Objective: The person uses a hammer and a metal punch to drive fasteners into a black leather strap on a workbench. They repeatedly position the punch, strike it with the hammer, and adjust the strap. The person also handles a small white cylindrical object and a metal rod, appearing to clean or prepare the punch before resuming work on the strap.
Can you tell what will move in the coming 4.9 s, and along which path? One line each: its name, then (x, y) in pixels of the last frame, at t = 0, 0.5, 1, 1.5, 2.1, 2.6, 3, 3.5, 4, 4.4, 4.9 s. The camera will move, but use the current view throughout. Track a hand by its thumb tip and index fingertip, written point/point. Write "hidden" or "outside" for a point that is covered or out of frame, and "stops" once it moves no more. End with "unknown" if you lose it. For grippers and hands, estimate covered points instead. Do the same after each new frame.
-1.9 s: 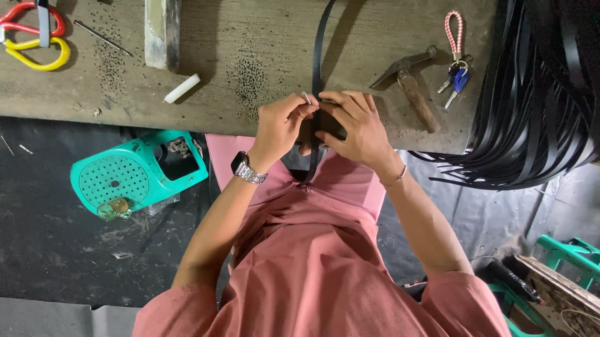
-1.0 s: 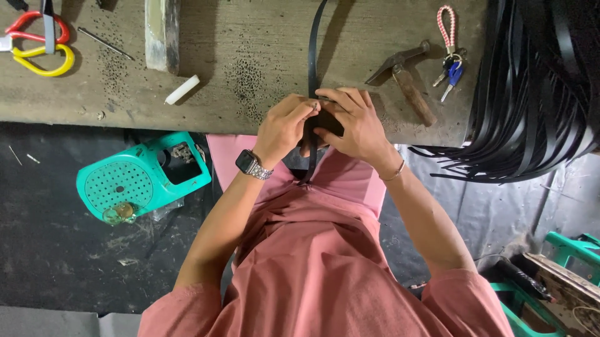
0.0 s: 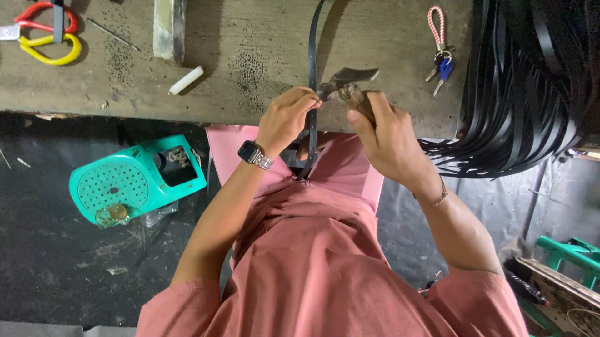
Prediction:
wooden-handled hammer: (358, 99) (392, 68) (391, 65) (391, 65) (391, 65) (391, 65) (391, 65) (391, 65) (391, 65) (391, 65) (373, 103)
thin metal punch: (317, 99) (318, 97) (280, 61) (299, 79) (308, 85) (307, 86) (283, 75) (303, 90) (304, 93) (307, 99) (312, 104)
left hand: (310, 101)/(315, 106) (316, 99)/(319, 97) (279, 60)/(288, 64) (301, 79)/(306, 82) (312, 91)/(311, 94) (312, 91)/(310, 92) (284, 75)/(291, 78) (305, 93)/(309, 96) (308, 96)/(310, 98) (309, 100)/(311, 104) (309, 105)/(312, 105)
right hand: (353, 115)/(364, 108) (377, 83)/(380, 66) (310, 118)/(314, 91) (305, 138)/(313, 105) (306, 151)/(313, 119) (306, 129)/(318, 91) (309, 118)/(308, 77) (310, 127)/(309, 76) (308, 127)/(308, 76) (353, 89)/(366, 64) (363, 125)/(377, 135)

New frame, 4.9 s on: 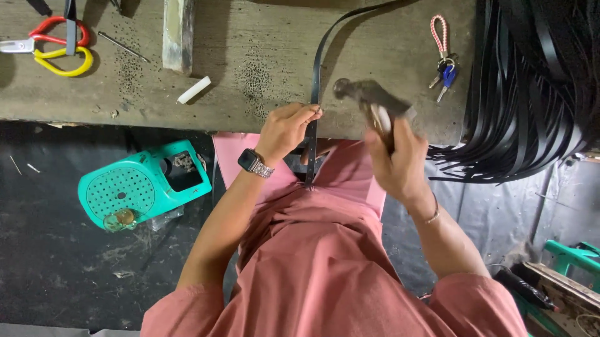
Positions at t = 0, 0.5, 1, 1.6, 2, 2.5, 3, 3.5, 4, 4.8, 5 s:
wooden-handled hammer: (379, 112) (382, 101) (395, 89) (395, 89) (395, 89) (395, 89) (392, 93) (391, 82) (394, 87) stops
thin metal punch: (318, 111) (320, 112) (315, 108) (306, 83) (310, 86) (315, 93) (319, 98) (319, 99) (319, 97) (310, 72) (310, 72)
left hand: (315, 112)/(318, 112) (311, 113)/(322, 113) (311, 109)/(318, 111) (309, 82)/(312, 86) (314, 86)/(317, 92) (318, 94)/(320, 99) (316, 99)/(318, 103) (314, 98)/(317, 105) (311, 99)/(318, 103) (312, 73)/(315, 80) (314, 74)/(316, 80)
right hand: (369, 133)/(383, 142) (376, 116)/(387, 117) (320, 120)/(318, 95) (313, 121)/(321, 96) (314, 123)/(321, 95) (317, 120)/(324, 96) (395, 109)/(389, 120) (389, 91)/(399, 83) (317, 110)/(320, 90) (317, 112)/(324, 94) (318, 113)/(325, 93)

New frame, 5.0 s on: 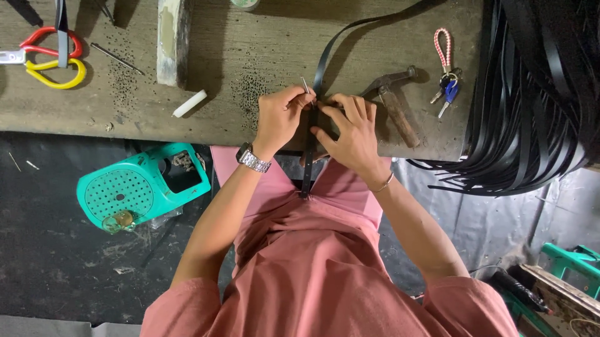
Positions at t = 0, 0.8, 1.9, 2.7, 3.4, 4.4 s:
wooden-handled hammer: (392, 105) (383, 105) (387, 95) (387, 95) (387, 91) (389, 87)
thin metal punch: (307, 90) (316, 102) (317, 101) (309, 78) (321, 90) (319, 89)
left hand: (310, 92)/(313, 97) (316, 102)/(315, 106) (316, 103)/(318, 105) (312, 79)/(316, 85) (316, 92)/(323, 94) (316, 92)/(317, 97)
right hand: (315, 129)/(322, 110) (377, 119)/(385, 118) (312, 121)/(322, 101) (309, 123)/(322, 94) (381, 109)/(400, 99) (390, 101)/(396, 83)

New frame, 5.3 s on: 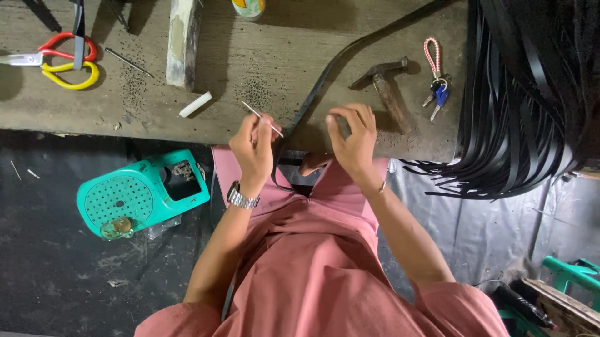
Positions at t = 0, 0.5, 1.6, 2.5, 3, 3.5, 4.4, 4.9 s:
black leather strap: (317, 86) (306, 97) (365, 103) (449, 147) outside outside hidden hidden
left hand: (264, 118)/(271, 122) (274, 119)/(275, 122) (333, 158)/(343, 158) (498, 109)/(459, 113) unknown
right hand: (330, 117)/(330, 113) (298, 119)/(303, 116) (369, 115)/(359, 102) (566, 225)/(539, 222) outside outside (311, 74)/(311, 69) (310, 74)/(311, 72)

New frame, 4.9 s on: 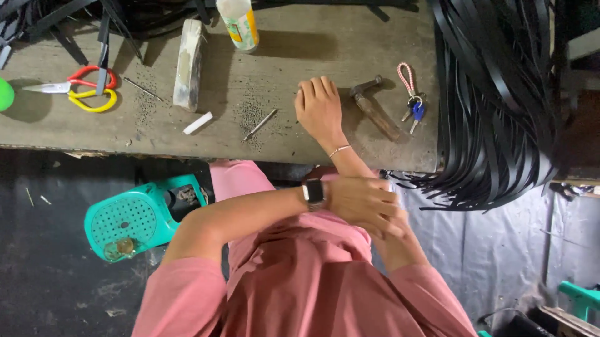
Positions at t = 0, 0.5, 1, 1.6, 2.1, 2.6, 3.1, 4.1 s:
thin metal punch: (261, 124) (261, 124) (261, 124) (258, 128) (300, 144) (305, 158) (303, 161) (315, 169)
small white wax stick: (198, 123) (198, 123) (198, 123) (201, 126) (263, 138) (266, 148) (265, 156) (265, 160)
left hand: (381, 238)/(400, 238) (381, 235)/(392, 241) (253, 145)/(261, 145) (202, 130)/(196, 129) (262, 148)/(266, 139) (280, 150)/(282, 153) (289, 150)/(291, 146) (280, 157)/(281, 159)
right hand: (301, 92)/(302, 90) (304, 93)/(306, 93) (300, 98)/(297, 98) (260, 126)/(265, 126) (306, 148)/(292, 146) (296, 156)/(286, 154) (309, 162)/(301, 160) (319, 166)/(304, 168)

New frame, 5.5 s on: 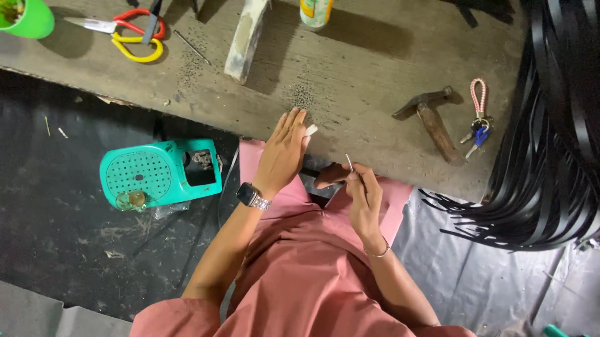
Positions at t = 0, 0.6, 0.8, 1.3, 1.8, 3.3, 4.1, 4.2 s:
thin metal punch: (352, 168) (340, 171) (344, 171) (334, 189) (399, 117) (399, 115) (398, 120) (395, 128)
small white wax stick: (308, 132) (307, 129) (302, 152) (314, 181) (385, 107) (387, 104) (383, 108) (380, 116)
left hand: (309, 133)/(305, 127) (306, 135)/(303, 129) (306, 156)/(306, 149) (308, 183)/(310, 180) (243, 131)/(236, 133) (222, 135)/(226, 138) (229, 144)/(236, 146) (220, 147)/(226, 149)
right hand: (354, 174)/(343, 166) (342, 179)/(333, 171) (346, 179)/(338, 172) (327, 183)/(323, 182) (396, 116)/(383, 122) (396, 113)/(382, 125) (391, 120)/(379, 125) (388, 126)/(375, 133)

